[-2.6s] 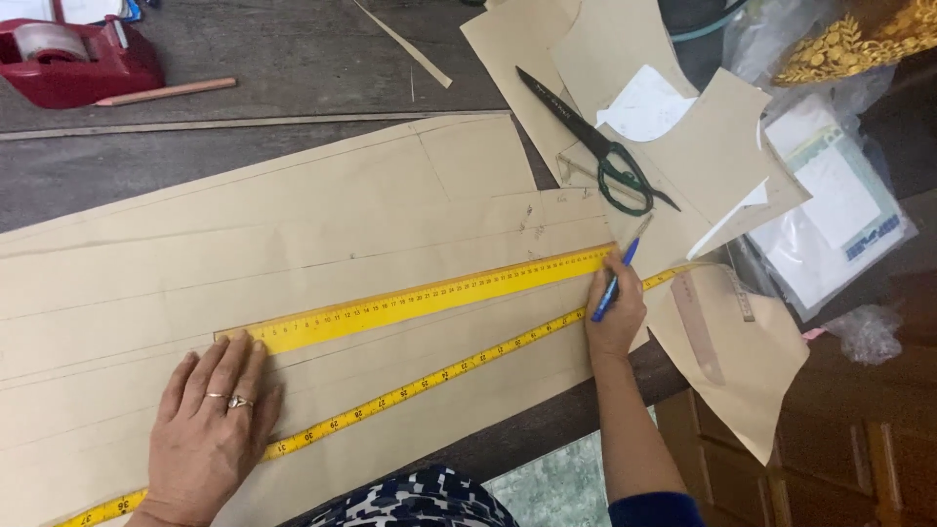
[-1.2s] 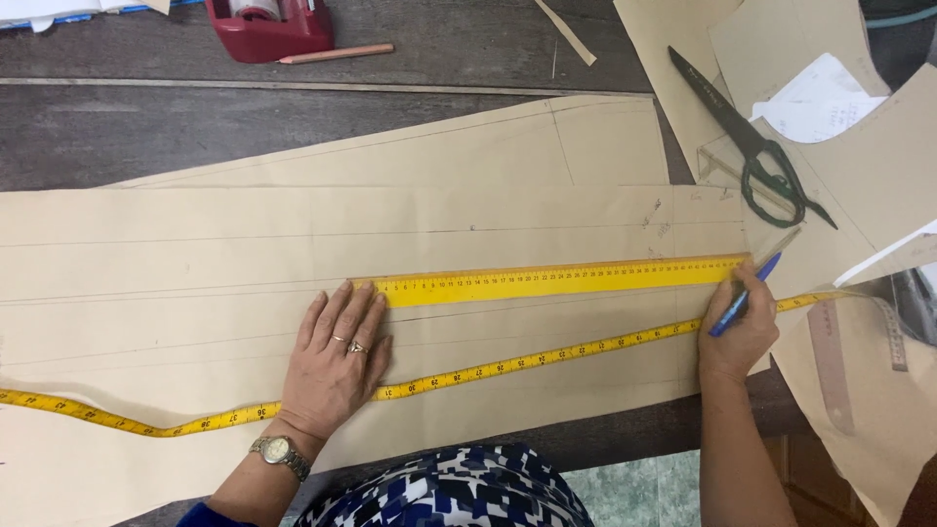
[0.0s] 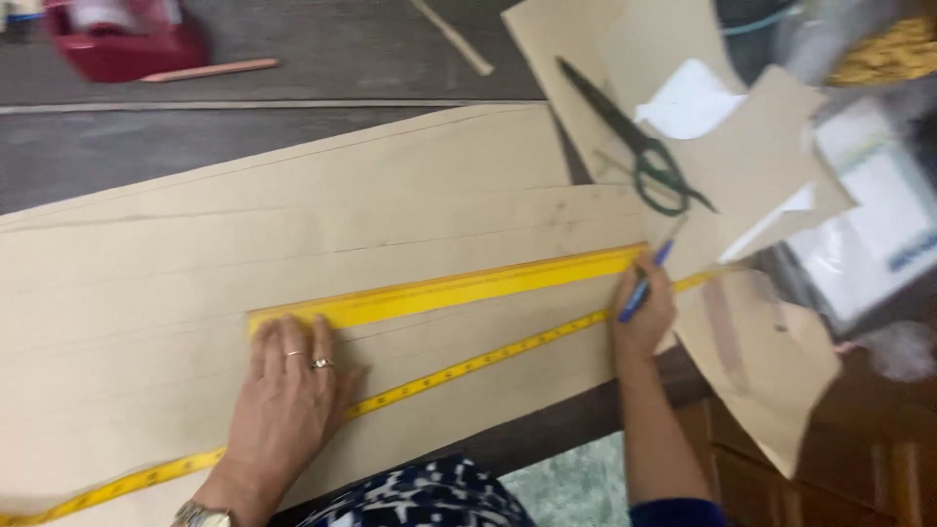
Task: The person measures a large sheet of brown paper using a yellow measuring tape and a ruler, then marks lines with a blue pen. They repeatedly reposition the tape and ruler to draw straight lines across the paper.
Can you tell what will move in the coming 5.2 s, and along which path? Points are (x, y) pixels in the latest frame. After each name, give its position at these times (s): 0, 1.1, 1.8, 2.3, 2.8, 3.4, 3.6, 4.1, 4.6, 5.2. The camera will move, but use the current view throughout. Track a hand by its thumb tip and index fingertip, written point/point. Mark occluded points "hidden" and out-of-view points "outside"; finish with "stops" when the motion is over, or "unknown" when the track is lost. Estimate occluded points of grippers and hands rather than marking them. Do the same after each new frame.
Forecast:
yellow ruler: (449, 291) (457, 287) (459, 288) (447, 291) (452, 284) (469, 300) stops
blue pen: (644, 281) (572, 258) (504, 253) (690, 227) (704, 228) (442, 298) stops
left hand: (361, 374)/(325, 321) (453, 368)/(454, 291) (445, 358)/(416, 309) (445, 367)/(453, 293) (442, 356)/(455, 292) (303, 383)/(306, 340) (295, 375)/(309, 341) stops
right hand: (632, 274)/(640, 261) (554, 253)/(546, 243) (476, 266)/(471, 264) (658, 231)/(654, 234) (673, 229)/(672, 228) (405, 288)/(405, 285) (406, 293)/(406, 295) (405, 291)/(408, 293) stops

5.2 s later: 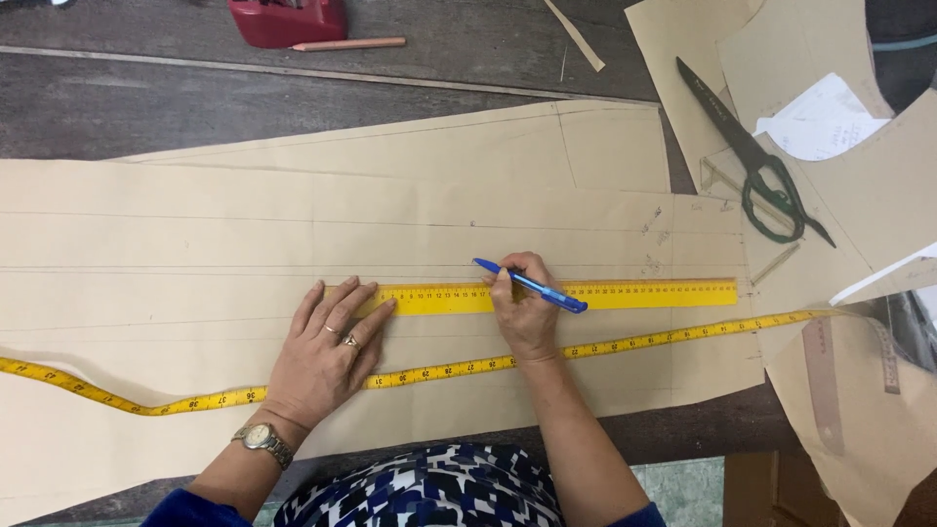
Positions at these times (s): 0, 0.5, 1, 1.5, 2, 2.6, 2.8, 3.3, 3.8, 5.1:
yellow ruler: (545, 296) (546, 297) (539, 296) (547, 246) (537, 201) stops
yellow measuring tape: (454, 369) (454, 369) (454, 369) (454, 369) (389, 404) (383, 406) (385, 386) (353, 362) (379, 326) (371, 325)
blue pen: (530, 285) (535, 284) (560, 308) (569, 262) (633, 323) (648, 347) (676, 329) (702, 324) (727, 298) (725, 306)
left hand: (378, 334)/(398, 302) (381, 336)/(398, 303) (378, 364)/(370, 328) (369, 296)/(362, 255) (184, 403)/(170, 354) (123, 408)/(79, 407) (101, 412)/(73, 406) outside outside outside
right hand: (492, 270)/(494, 271) (497, 271)/(498, 272) (532, 296)/(525, 279) (532, 267)/(542, 236) (601, 324)/(596, 305) (620, 355)/(626, 349) (644, 340)/(653, 329) (673, 318)/(675, 320) (694, 298)/(693, 292) (698, 305)/(700, 301)

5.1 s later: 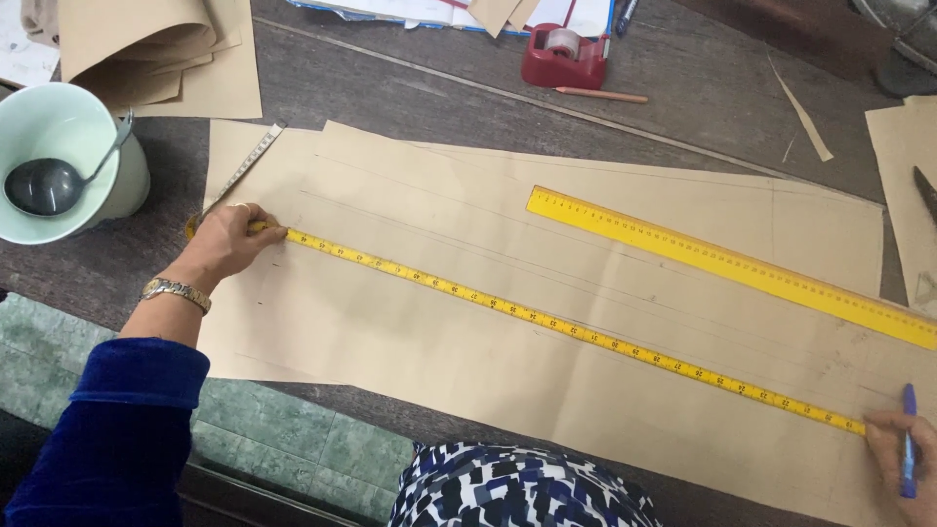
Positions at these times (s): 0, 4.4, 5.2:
blue pen: (908, 439) outside (932, 460)
left hand: (283, 231)/(275, 237) (294, 257)/(289, 266) (302, 261)/(290, 237)
right hand: (871, 427)/(873, 424) (927, 445)/(932, 447) (876, 421)/(930, 439)

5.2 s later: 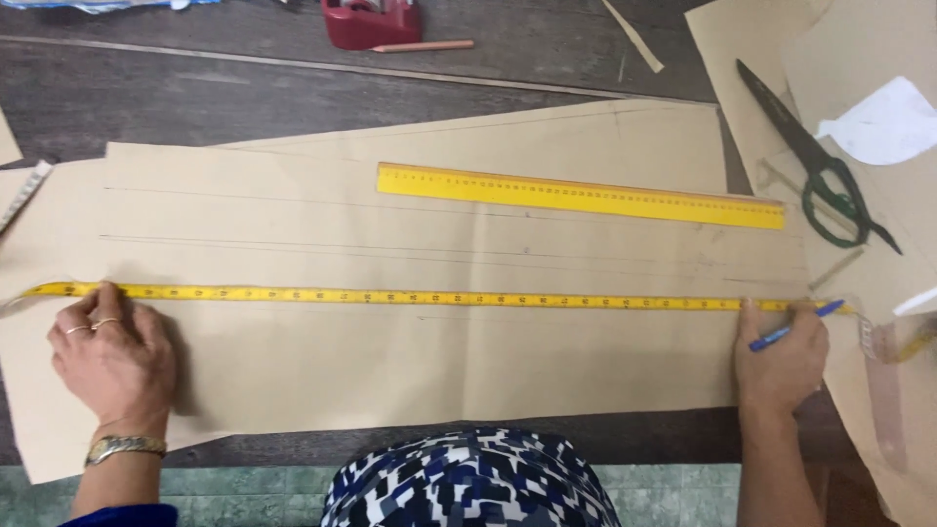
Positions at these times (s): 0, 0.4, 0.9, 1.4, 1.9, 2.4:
blue pen: (796, 325) (795, 325) (795, 326) (794, 326) (805, 325) (558, 277)
left hand: (137, 309)/(112, 286) (134, 309)/(109, 283) (313, 319)/(311, 282) (521, 368)/(530, 315) (519, 368)/(523, 314) (510, 363)/(520, 316)
right hand: (750, 304)/(793, 307) (750, 304)/(792, 308) (749, 305)/(792, 309) (748, 305)/(789, 312) (773, 305)/(793, 299) (523, 284)/(520, 282)

